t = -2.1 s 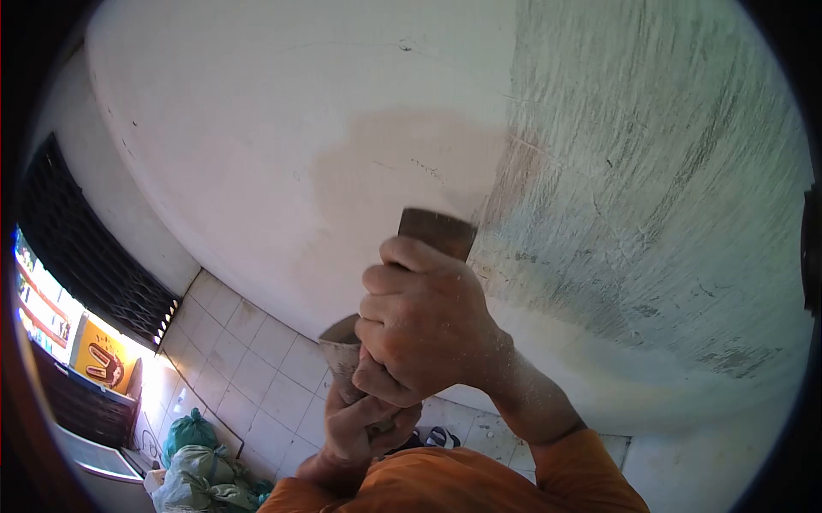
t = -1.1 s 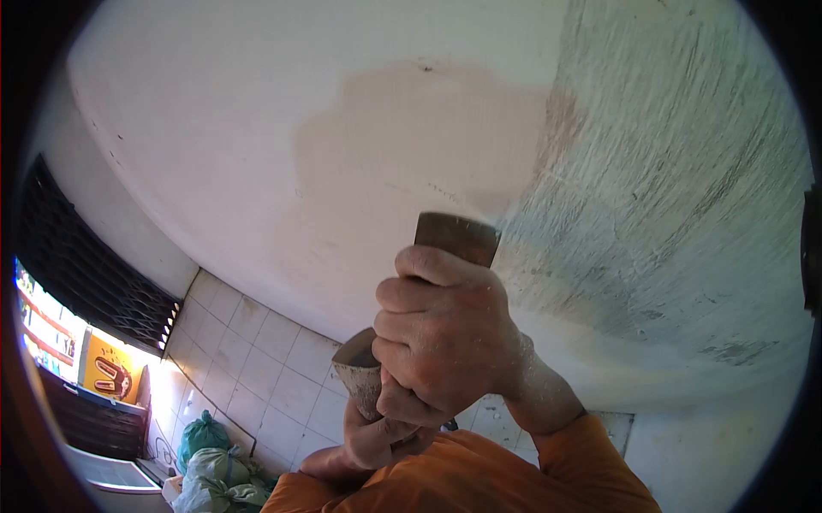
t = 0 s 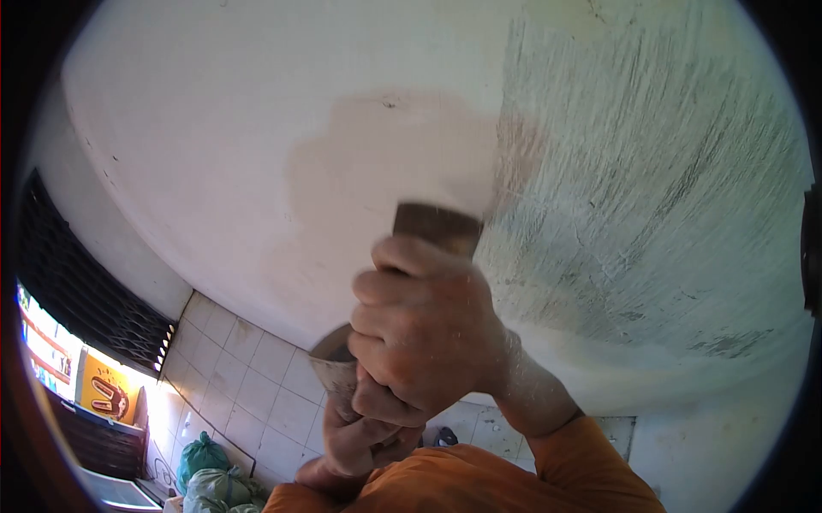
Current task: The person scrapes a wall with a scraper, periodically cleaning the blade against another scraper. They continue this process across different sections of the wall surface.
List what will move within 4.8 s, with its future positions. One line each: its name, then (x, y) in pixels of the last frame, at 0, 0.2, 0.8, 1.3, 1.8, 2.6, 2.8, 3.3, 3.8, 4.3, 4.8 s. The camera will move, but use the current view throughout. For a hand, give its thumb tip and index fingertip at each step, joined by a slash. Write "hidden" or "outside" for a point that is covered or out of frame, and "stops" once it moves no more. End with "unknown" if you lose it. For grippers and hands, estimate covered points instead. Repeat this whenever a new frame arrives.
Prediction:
narrow rusty metal scraper: (437, 230) (429, 250) (420, 225) (419, 200) (431, 191) (428, 212) (427, 203) (414, 156) (431, 194) (419, 157) (418, 98)
wide paint-flecked scraper: (338, 368) (343, 373) (329, 365) (315, 379) (328, 362) (336, 372) (333, 364) (303, 342) (330, 355) (309, 346) (281, 333)
left hand: (389, 413)/(403, 385) (396, 408)/(397, 379) (384, 408)/(384, 353) (375, 431)/(395, 375) (392, 405)/(392, 359) (399, 410)/(402, 370) (395, 400)/(396, 360) (372, 394)/(376, 336) (398, 389)/(394, 344) (383, 392)/(375, 326) (360, 394)/(356, 296)
right hand: (369, 375)/(402, 355) (366, 377)/(397, 358) (354, 372)/(387, 349) (351, 376)/(397, 355) (356, 366)/(403, 347) (365, 373)/(400, 350) (355, 366)/(393, 348) (336, 341)/(381, 322) (360, 359)/(392, 334) (344, 341)/(386, 317) (302, 325)/(361, 302)

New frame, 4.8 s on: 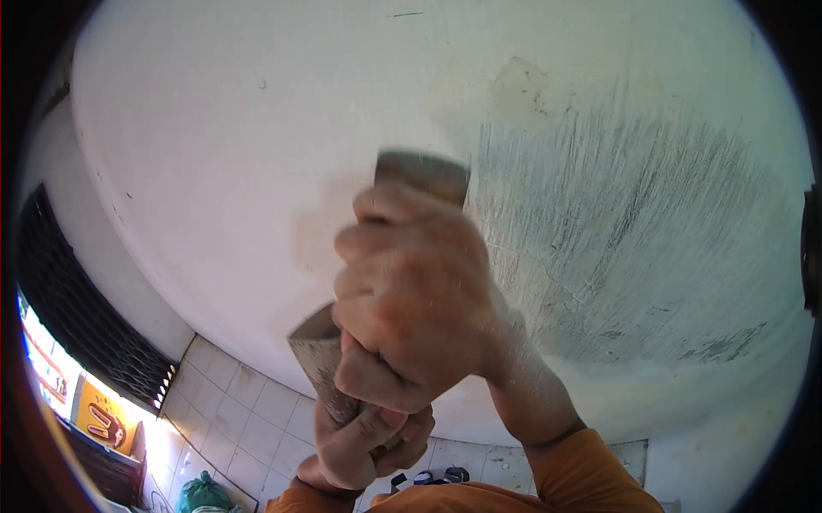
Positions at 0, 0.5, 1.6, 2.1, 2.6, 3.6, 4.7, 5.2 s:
narrow rusty metal scraper: (421, 180) (415, 151) (424, 183) (419, 194) (425, 185) (423, 240) (416, 220) (418, 207)
wide paint-flecked scraper: (321, 355) (298, 338) (324, 359) (329, 361) (327, 370) (342, 377) (339, 369) (337, 352)
left hand: (386, 397)/(378, 328) (369, 401)/(373, 329) (387, 408)/(397, 356) (394, 406)/(386, 338) (393, 421)/(400, 368) (390, 411)/(398, 377) (397, 404)/(399, 362) (388, 398)/(400, 360)
right hand: (344, 344)/(385, 329) (345, 335)/(383, 312) (365, 353)/(398, 329) (360, 352)/(396, 328) (365, 365)/(399, 338) (369, 370)/(402, 348) (366, 365)/(398, 344) (360, 348)/(397, 337)

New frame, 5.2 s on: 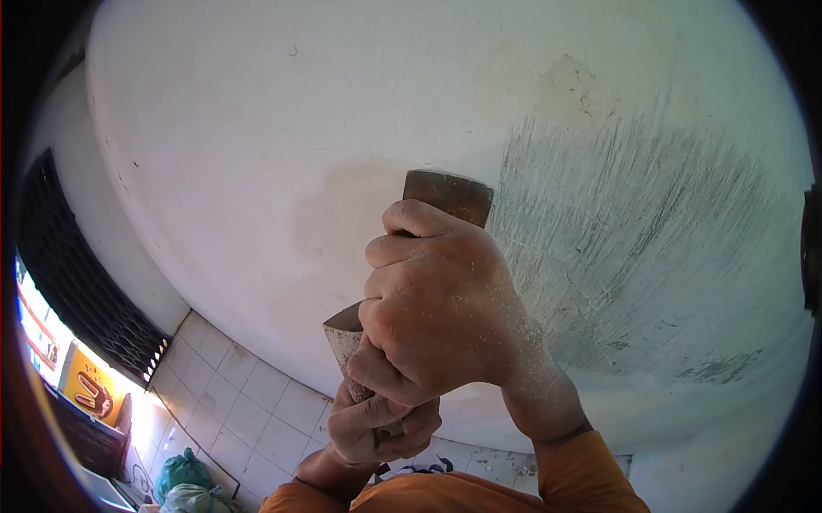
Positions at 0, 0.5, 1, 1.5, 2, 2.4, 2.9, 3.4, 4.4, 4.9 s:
narrow rusty metal scraper: (447, 198) (445, 194) (453, 188) (482, 269) (506, 259) (493, 390) outside outside outside (430, 461)
wide paint-flecked scraper: (347, 342) (339, 358) (341, 343) (388, 375) (402, 360) (430, 432) outside outside (306, 490) outside
left hand: (398, 394)/(412, 355) (399, 406)/(408, 366) (397, 391)/(410, 356) (429, 407)/(433, 392) (436, 396)/(434, 393) (443, 454)/(440, 449) outside outside (308, 501)/(306, 500) outside
right hand: (374, 339)/(413, 331) (364, 350)/(403, 332) (376, 343)/(409, 322) (410, 376)/(435, 354) (426, 357)/(448, 341) (440, 423)/(455, 416) outside outside outside (420, 498)/(437, 475)

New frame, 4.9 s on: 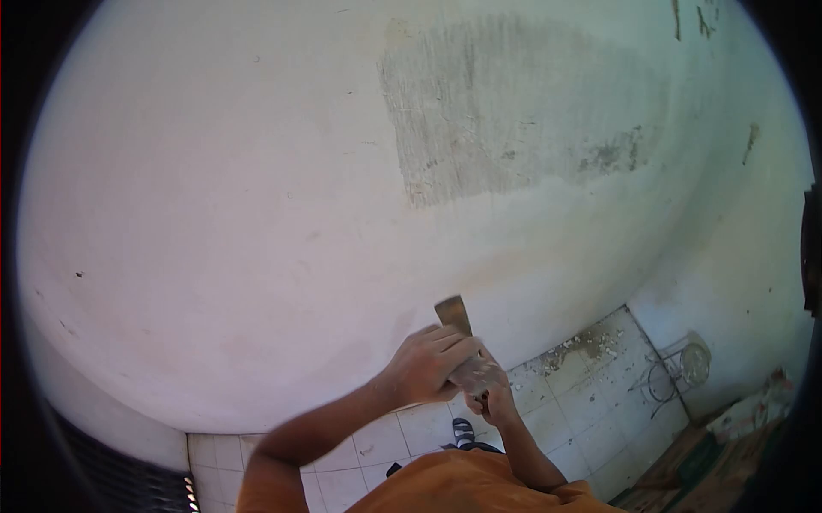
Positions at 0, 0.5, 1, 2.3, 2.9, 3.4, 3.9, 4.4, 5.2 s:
narrow rusty metal scraper: (455, 318) (429, 216) (435, 218) (446, 207) (436, 214) (434, 224) (432, 217) (432, 188) (426, 187)
wide paint-flecked scraper: (475, 374) (479, 276) (490, 263) (501, 243) (491, 241) (483, 248) (488, 243) (496, 223) (494, 223)
left hand: (461, 376)/(476, 349) (467, 257)/(468, 247) (472, 248)/(465, 241) (470, 241)/(468, 231) (466, 236)/(461, 225) (464, 240)/(459, 229) (466, 235)/(458, 229) (465, 225)/(460, 213) (464, 221)/(459, 208)
right hand: (477, 370)/(472, 347) (463, 286)/(462, 307) (470, 280)/(471, 310) (474, 277)/(475, 294) (478, 293)/(473, 307) (471, 300)/(471, 318) (473, 288)/(469, 304) (463, 258)/(457, 274) (458, 253)/(450, 264)

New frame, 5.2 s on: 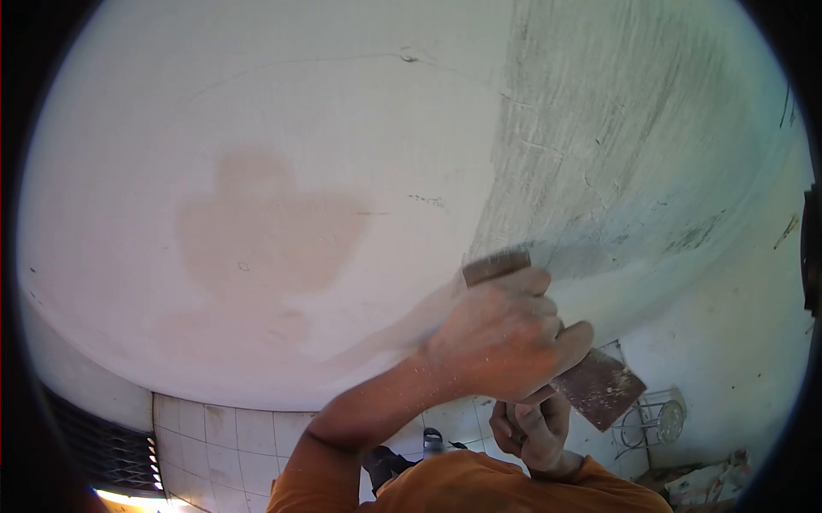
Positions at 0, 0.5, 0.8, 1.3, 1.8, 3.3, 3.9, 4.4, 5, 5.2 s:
narrow rusty metal scraper: (497, 268) (495, 260) (495, 259) (529, 201) (512, 242) (523, 207) (516, 200) (537, 145) (539, 147) (529, 162)
wide paint-flecked scraper: (597, 386) (597, 385) (596, 393) (657, 374) (622, 384) (646, 360) (651, 369) (700, 346) (695, 339) (682, 326)
left hand: (550, 358)/(551, 340) (546, 365)/(555, 332) (558, 355)/(547, 340) (589, 329)/(581, 316) (549, 352)/(562, 329) (590, 319)/(594, 297) (589, 334)/(594, 294) (609, 293)/(621, 266) (580, 311)/(605, 275) (585, 318)/(599, 288)
right hand: (526, 399)/(503, 395) (523, 398)/(501, 401) (519, 400)/(501, 391) (551, 380)/(521, 395) (532, 398)/(506, 402) (536, 378)/(517, 365) (552, 391)/(514, 381) (562, 361)/(537, 336) (571, 374)/(537, 346) (559, 379)/(539, 343)

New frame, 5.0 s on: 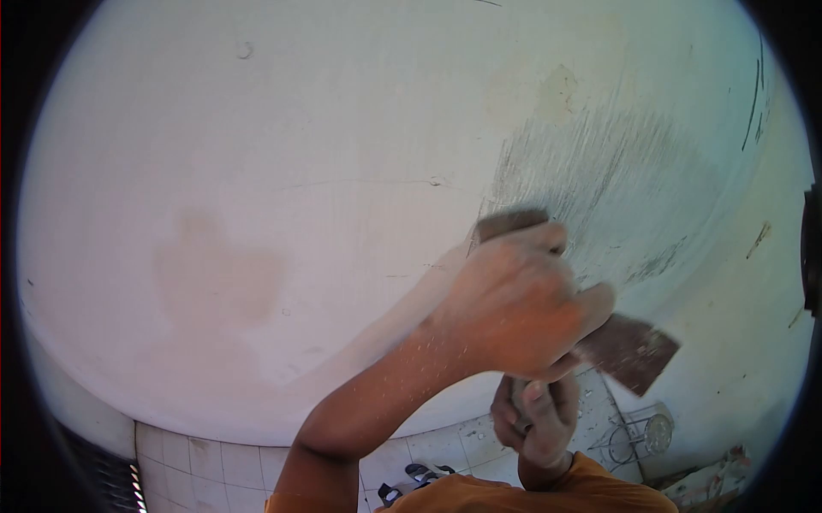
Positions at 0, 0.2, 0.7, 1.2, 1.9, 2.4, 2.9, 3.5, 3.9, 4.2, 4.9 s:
narrow rusty metal scraper: (511, 226) (504, 236) (462, 316) (482, 275) (479, 289) (500, 252) (477, 287) (493, 263) (485, 259) (484, 246) (494, 226)
wide paint-flecked scraper: (629, 351) (620, 343) (541, 389) (574, 378) (573, 382) (605, 365) (571, 381) (597, 367) (590, 368) (598, 370) (629, 342)
left hand: (543, 339)/(557, 313) (548, 344)/(554, 322) (510, 382)/(520, 364) (526, 369)/(533, 342) (528, 371)/(535, 345) (541, 352)/(540, 330) (529, 363)/(529, 342) (543, 352)/(543, 328) (545, 348)/(543, 318) (548, 335)/(543, 317) (557, 333)/(559, 312)
right hand: (538, 381)/(513, 366) (530, 386)/(514, 363) (494, 415)/(484, 393) (497, 402)/(489, 387) (501, 407)/(489, 419) (521, 387)/(500, 391) (505, 395)/(487, 424) (519, 392)/(497, 405) (513, 393)/(496, 380) (516, 394)/(500, 376) (542, 394)/(518, 352)

